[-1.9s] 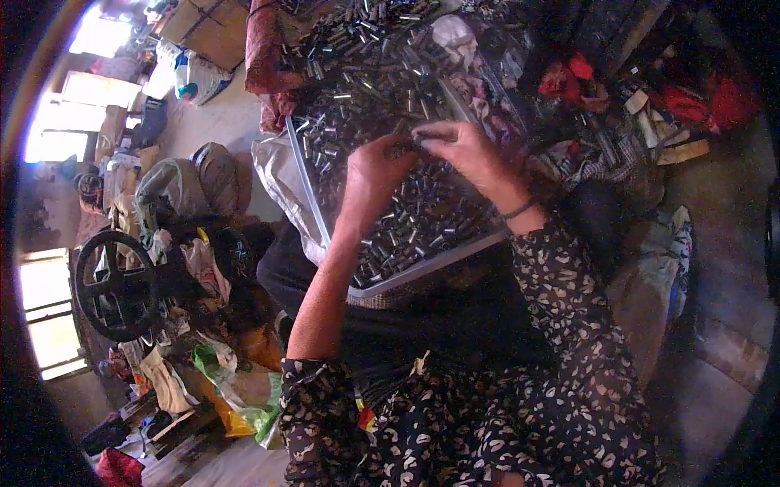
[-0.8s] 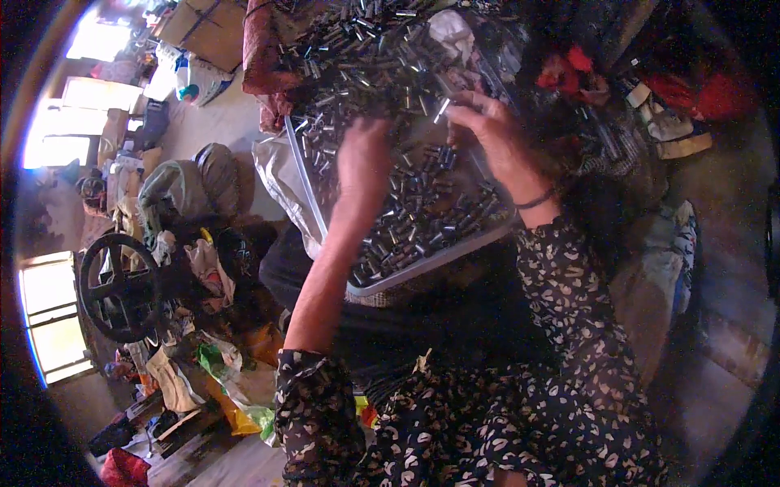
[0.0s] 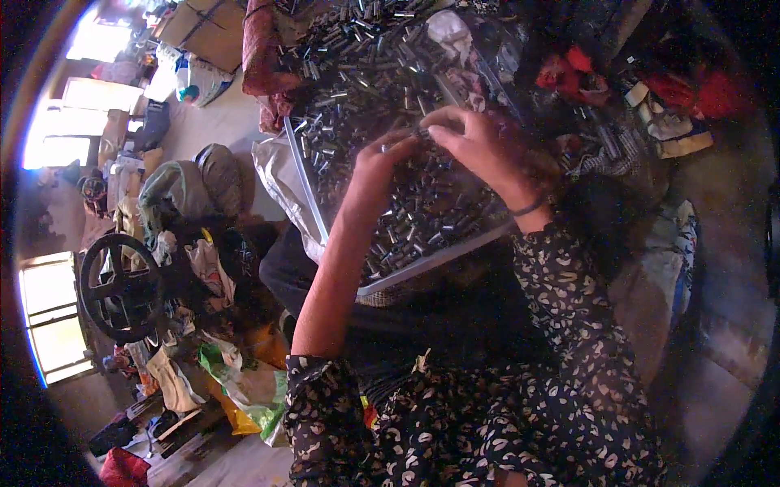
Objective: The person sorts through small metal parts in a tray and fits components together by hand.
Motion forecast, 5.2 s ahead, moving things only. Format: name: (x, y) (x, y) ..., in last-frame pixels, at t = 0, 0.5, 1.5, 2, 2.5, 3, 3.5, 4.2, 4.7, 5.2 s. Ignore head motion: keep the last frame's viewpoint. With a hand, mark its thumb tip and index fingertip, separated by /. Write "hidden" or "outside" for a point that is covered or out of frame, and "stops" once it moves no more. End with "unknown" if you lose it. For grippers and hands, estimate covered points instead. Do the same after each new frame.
handful of small metal sleeves: (400, 146) (398, 149) (408, 149) (408, 161) (466, 138) (481, 136) (474, 113) hidden hidden hidden
left hand: (413, 142)/(421, 137) (403, 146)/(410, 137) (421, 147)/(423, 139) (420, 154)/(429, 151) (474, 150)/(480, 135) (501, 137)/(505, 139) (496, 118)/(498, 114) (494, 70)/(499, 73) (500, 61)/(493, 62) (498, 53)/(493, 59)
right hand: (436, 128)/(430, 123) (432, 127)/(429, 122) (434, 127)/(437, 129) (437, 132)/(445, 135) (525, 104)/(532, 101) (511, 120)/(508, 119) unknown

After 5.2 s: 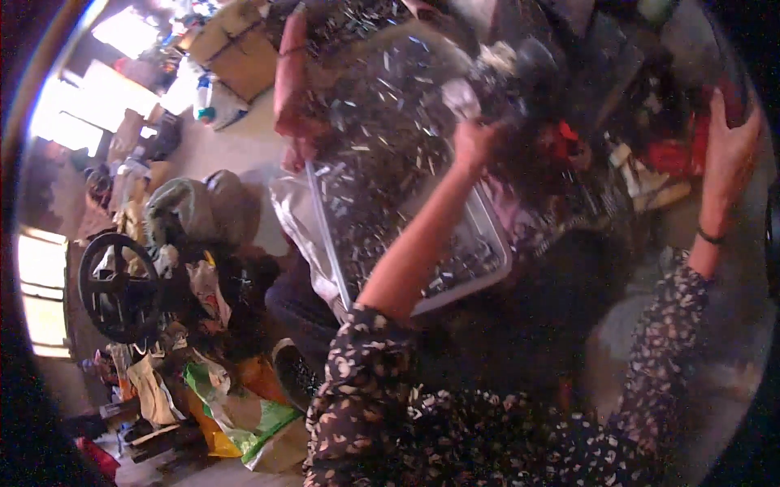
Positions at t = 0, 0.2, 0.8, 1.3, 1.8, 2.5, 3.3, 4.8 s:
handful of small metal sleeves: hidden (444, 158) (375, 193) (399, 194) (406, 198) (416, 205) (420, 206) (428, 226)
left hand: (497, 124)/(492, 128) (439, 132)/(454, 133) (376, 185)/(379, 170) (407, 194)/(409, 186) (433, 202)/(434, 195) (421, 193)/(424, 184) (419, 196)/(428, 190) (440, 228)/(441, 221)

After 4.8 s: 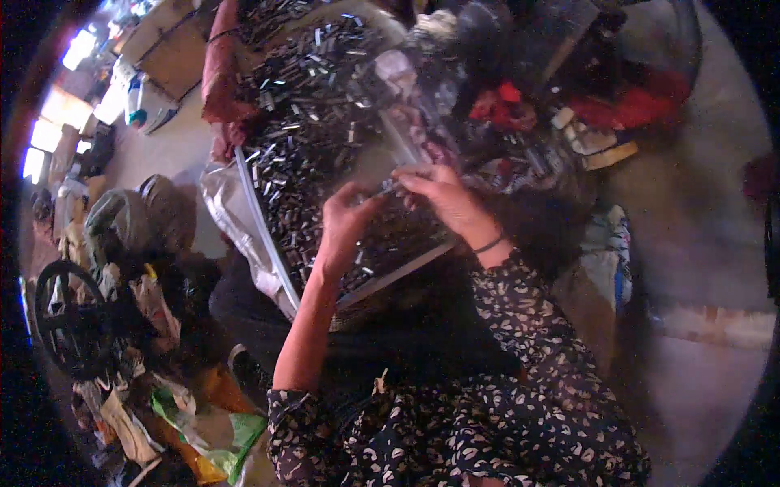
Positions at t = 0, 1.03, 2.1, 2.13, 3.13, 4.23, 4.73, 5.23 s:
handful of small metal sleeves: (369, 198) (386, 190) (377, 190) (377, 191) (360, 187) (350, 187) (361, 191) (363, 194)
left hand: (382, 199)/(382, 192) (398, 195)/(395, 185) (391, 191)/(386, 183) (389, 191)/(385, 182) (367, 181)/(367, 173) (360, 185)/(359, 173) (366, 189)/(370, 183) (370, 192)/(371, 185)
right hand: (406, 179)/(396, 177) (497, 114)/(502, 113) (493, 116)/(494, 116) (494, 115)/(495, 117) (390, 154)/(389, 155) (381, 164)/(376, 166) (392, 164)/(385, 170) (388, 174)/(384, 174)

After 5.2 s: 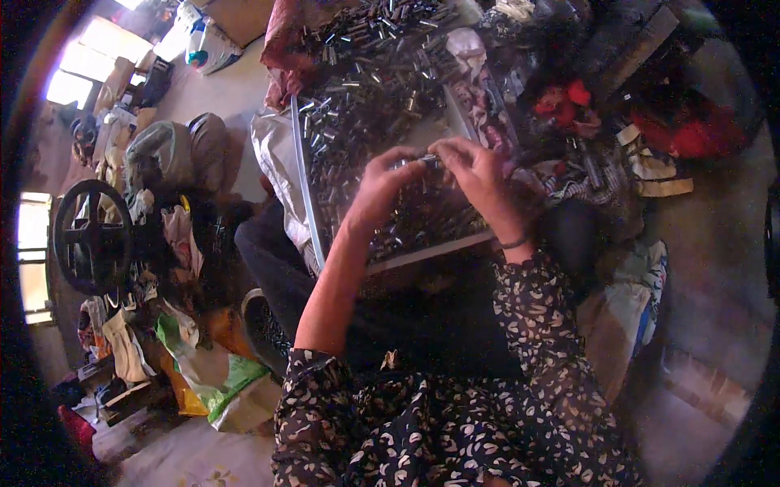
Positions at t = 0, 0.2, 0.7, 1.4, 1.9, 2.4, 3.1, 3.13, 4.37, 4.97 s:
green-spoked press handwheel: outside outside outside outside outside outside outside outside (677, 19) (680, 14)
handful of small metal sleeves: (411, 166) (410, 164) (404, 164) (403, 162) (408, 165) (408, 171) (448, 173) (454, 171) hidden hidden
left hand: (419, 164)/(422, 158) (416, 165)/(419, 158) (413, 165)/(415, 154) (415, 162)/(417, 156) (415, 164)/(420, 160) (423, 171)/(427, 167) (455, 176)/(456, 179) (457, 174)/(457, 178) (504, 89)/(502, 94) (520, 85)/(509, 88)
right hand: (441, 150)/(436, 149) (443, 148)/(438, 147) (435, 152)/(431, 150) (449, 141)/(444, 139) (445, 144)/(440, 146) (441, 152)/(435, 155) (619, 163)/(624, 149) (634, 165)/(644, 152) unknown

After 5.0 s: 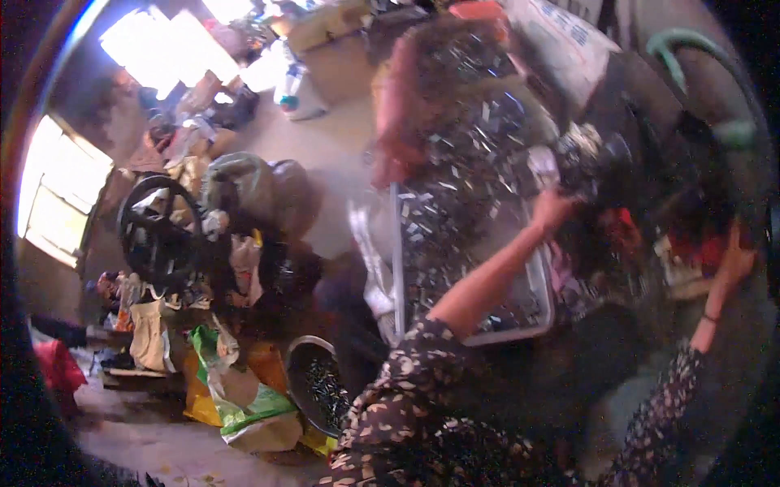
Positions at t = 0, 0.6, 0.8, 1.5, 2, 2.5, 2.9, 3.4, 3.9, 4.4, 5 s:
handful of small metal sleeves: hidden (463, 211) (437, 218) (441, 233) (471, 256) (474, 257) (479, 253) (486, 247) (492, 242) (494, 247) (480, 259)
small shiny metal tube: hidden hidden hidden hidden (491, 248) (495, 249) (533, 228) (523, 232) (514, 236) (513, 244) (510, 245)
left hand: (582, 203)/(572, 204) (450, 188)/(467, 185) (427, 199)/(439, 192) (431, 211)/(447, 209) (485, 261)/(482, 252) (485, 265)/(481, 256) (501, 262)/(496, 251) (512, 246)/(510, 245) (501, 246)/(501, 241) (501, 245)/(504, 245) (490, 242)/(500, 246)
right hand: (743, 218)/(757, 217) (514, 236)/(510, 227) (489, 236)/(487, 233) (485, 244)/(490, 243) (497, 255)/(495, 246) (506, 249)/(501, 243) (547, 227)/(543, 221) (552, 224)/(548, 215) (525, 237)/(522, 233) (524, 236)/(519, 238) (518, 238)/(520, 233)

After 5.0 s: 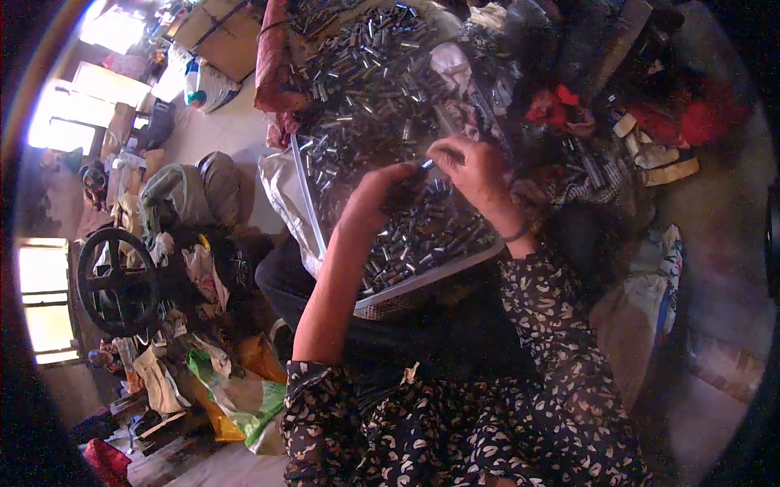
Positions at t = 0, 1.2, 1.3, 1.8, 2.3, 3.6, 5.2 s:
handful of small metal sleeves: (402, 189) (442, 188) (452, 190) (441, 195) hidden (418, 176) (418, 185)
left hand: (407, 167)/(422, 167) (443, 161)/(459, 160) (466, 166)/(475, 161) (433, 174)/(444, 171) (424, 172)/(443, 167) (420, 175)/(427, 167) (425, 184)/(429, 177)
right hand: (433, 153)/(437, 146) (516, 134)/(520, 131) (511, 134)/(513, 132) (536, 148)/(541, 148) (539, 182)/(543, 167) (442, 158)/(450, 152) (443, 162)/(446, 164)

